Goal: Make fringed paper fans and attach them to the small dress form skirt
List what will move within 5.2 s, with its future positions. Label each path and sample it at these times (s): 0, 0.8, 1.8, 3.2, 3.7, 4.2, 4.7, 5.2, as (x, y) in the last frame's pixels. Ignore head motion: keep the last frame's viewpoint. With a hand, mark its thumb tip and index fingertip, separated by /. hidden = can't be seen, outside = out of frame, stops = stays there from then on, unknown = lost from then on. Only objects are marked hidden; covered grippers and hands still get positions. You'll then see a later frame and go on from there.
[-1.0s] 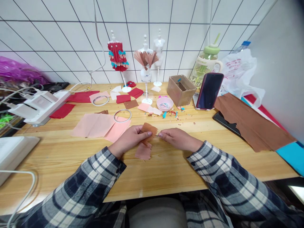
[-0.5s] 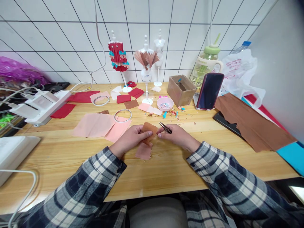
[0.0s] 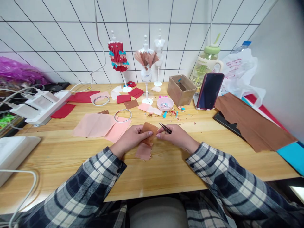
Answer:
brown and pink fringed paper strip: (147, 139) (148, 138) (150, 134) (151, 135) (147, 133) stops
black thread snips: (166, 128) (165, 127) (166, 125) (166, 126) (161, 132) (158, 130) (158, 129) (158, 132)
left hand: (155, 133)/(155, 134) (156, 133)/(155, 132) (155, 132)/(155, 132) (157, 135)/(158, 133) (152, 130)/(153, 132) (152, 129)/(153, 128) (153, 129)/(153, 129) (153, 130)/(153, 126)
right hand: (156, 136)/(158, 136) (155, 133)/(158, 133) (157, 130)/(161, 132) (156, 132)/(159, 133) (160, 125)/(161, 139) (158, 128)/(159, 138) (159, 127)/(159, 137) (158, 129)/(163, 141)

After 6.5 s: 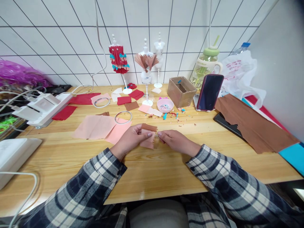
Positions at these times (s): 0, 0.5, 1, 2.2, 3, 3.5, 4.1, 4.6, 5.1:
brown and pink fringed paper strip: (149, 135) (149, 135) (151, 135) (147, 130) (155, 130) (156, 129) (151, 125) stops
black thread snips: (158, 134) (159, 135) (159, 138) (166, 130) (171, 122) (172, 122) (167, 127) (158, 135) (157, 135)
left hand: (153, 134)/(155, 129) (154, 134)/(155, 129) (155, 139)/(158, 135) (153, 132)/(152, 124) (157, 140)/(158, 130) (158, 141)/(160, 133) (153, 132)/(153, 130) (154, 133)/(152, 128) (154, 133)/(153, 128)
right hand: (157, 133)/(164, 143) (158, 132)/(165, 143) (157, 136)/(164, 147) (158, 133)/(160, 136) (161, 126)/(164, 126) (162, 125)/(164, 125) (166, 120)/(164, 133) (158, 132)/(163, 143) (157, 133)/(163, 143)

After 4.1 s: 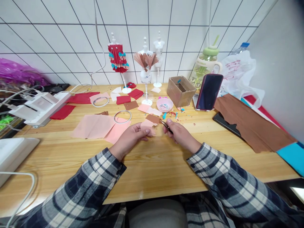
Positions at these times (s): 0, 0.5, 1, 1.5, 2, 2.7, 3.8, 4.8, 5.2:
brown and pink fringed paper strip: (150, 124) (150, 126) (150, 126) (150, 126) (151, 126) (152, 127) (131, 115) (152, 127) (149, 123)
black thread snips: (167, 127) (157, 135) (157, 135) (156, 135) (157, 135) (157, 138) (166, 127) (169, 117) (178, 120)
left hand: (152, 131)/(152, 130) (153, 132)/(151, 128) (153, 133)/(152, 127) (154, 132)/(152, 128) (154, 134)/(153, 128) (156, 137)/(155, 133) (139, 120)/(135, 111) (147, 131)/(148, 137) (144, 133)/(148, 132)
right hand: (165, 120)/(164, 133) (157, 132)/(162, 143) (156, 133)/(162, 143) (155, 134)/(164, 143) (158, 133)/(164, 144) (156, 137)/(163, 147) (160, 132)/(162, 134) (169, 121)/(168, 114) (164, 127)/(158, 115)

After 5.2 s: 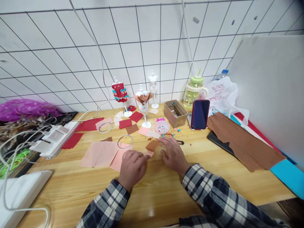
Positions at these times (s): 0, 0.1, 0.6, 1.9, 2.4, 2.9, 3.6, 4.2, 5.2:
brown and pink fringed paper strip: (151, 149) (157, 155) (153, 154) (158, 163) (156, 157) (161, 182) (154, 157) (154, 157) (155, 167)
thin white tape roll: (125, 142) (125, 142) (125, 142) (125, 142) (125, 142) (125, 142) (125, 142) (125, 142) (149, 147)
left hand: (146, 159)/(150, 158) (149, 163)/(153, 163) (142, 158)/(146, 158) (147, 160)/(149, 156) (143, 155)/(145, 149) (153, 168)/(156, 166) (148, 161)/(152, 157) (125, 147)/(126, 147) (152, 160)/(157, 156)
right hand: (164, 152)/(158, 141) (165, 152)/(157, 144) (167, 152)/(161, 151) (159, 168)/(155, 166) (164, 176)/(160, 169) (159, 172)/(155, 165) (155, 159)/(152, 158) (159, 152)/(155, 153) (154, 156)/(155, 146)

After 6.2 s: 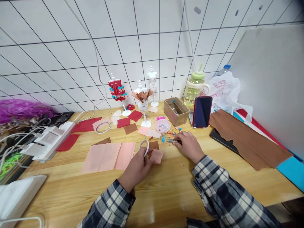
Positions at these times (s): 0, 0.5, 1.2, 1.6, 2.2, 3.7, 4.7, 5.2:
brown and pink fringed paper strip: (155, 153) (152, 153) (152, 150) (153, 153) (157, 163) (154, 166) stops
black thread snips: (174, 141) (178, 134) (173, 139) (178, 140) stops
thin white tape roll: (144, 149) (144, 147) (141, 147) (143, 147) (142, 145) (149, 151) (134, 146) (134, 147)
left hand: (150, 159)/(151, 153) (147, 156)/(148, 156) (149, 154)/(148, 153) (149, 152)/(149, 154) (149, 153)/(152, 148) (156, 159)/(158, 157) (130, 147)/(132, 153) (138, 151)/(141, 145)
right hand: (175, 142)/(175, 138) (175, 139)/(174, 138) (168, 143)/(167, 139) (159, 158)/(156, 160) (161, 156)/(157, 155) (156, 157)/(157, 144) (164, 159)/(162, 162) (160, 157)/(161, 159)

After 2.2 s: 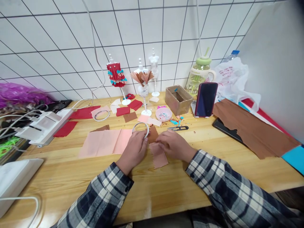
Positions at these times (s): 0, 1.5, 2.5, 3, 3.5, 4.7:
thin white tape roll: (141, 130) (148, 136) (132, 130) (133, 132) (130, 133) (130, 133)
left hand: (149, 139)/(151, 135) (155, 145)/(157, 143) (129, 132)/(131, 138) (137, 137)/(140, 132) (153, 146)/(154, 147) (156, 148)/(161, 144)
right hand: (160, 143)/(156, 142) (155, 142)/(157, 129) (164, 143)/(162, 145) (159, 141)/(161, 144) (160, 141)/(160, 142) (158, 141)/(158, 142)

